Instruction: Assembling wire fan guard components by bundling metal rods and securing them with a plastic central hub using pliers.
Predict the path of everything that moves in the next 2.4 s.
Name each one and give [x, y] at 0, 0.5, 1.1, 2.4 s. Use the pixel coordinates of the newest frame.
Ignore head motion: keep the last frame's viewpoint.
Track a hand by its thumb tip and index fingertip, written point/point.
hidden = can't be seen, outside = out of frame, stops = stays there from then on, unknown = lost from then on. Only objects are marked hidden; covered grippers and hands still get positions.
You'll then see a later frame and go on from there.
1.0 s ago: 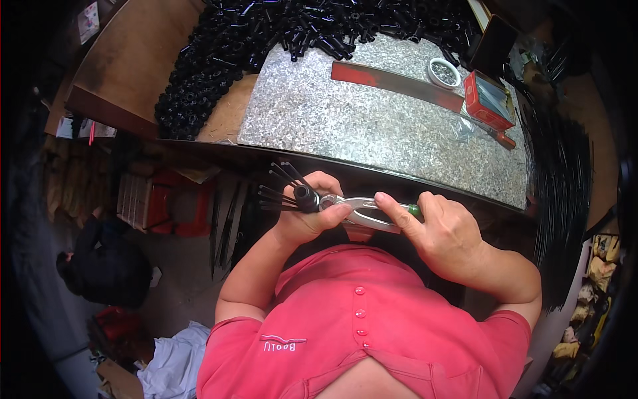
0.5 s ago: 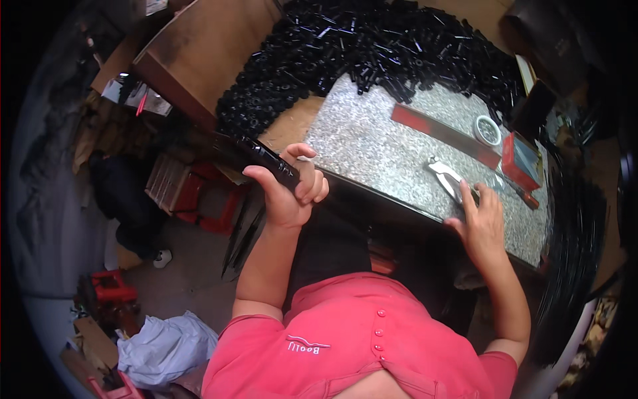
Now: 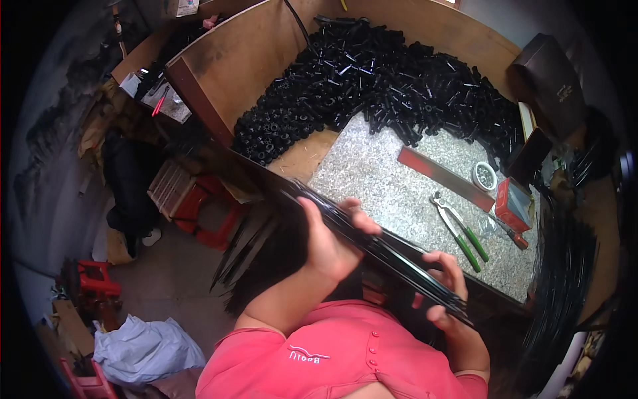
bundle of black metal rods with plastic hub: [379, 249] [433, 261] [417, 253] [443, 225]
left hand: [299, 198]/[357, 203] [406, 243]/[412, 219] [439, 231]/[444, 223] [376, 127]/[378, 120]
right hand: [430, 303]/[432, 264] [386, 289]/[395, 288] [391, 293]/[395, 273] [447, 215]/[450, 210]

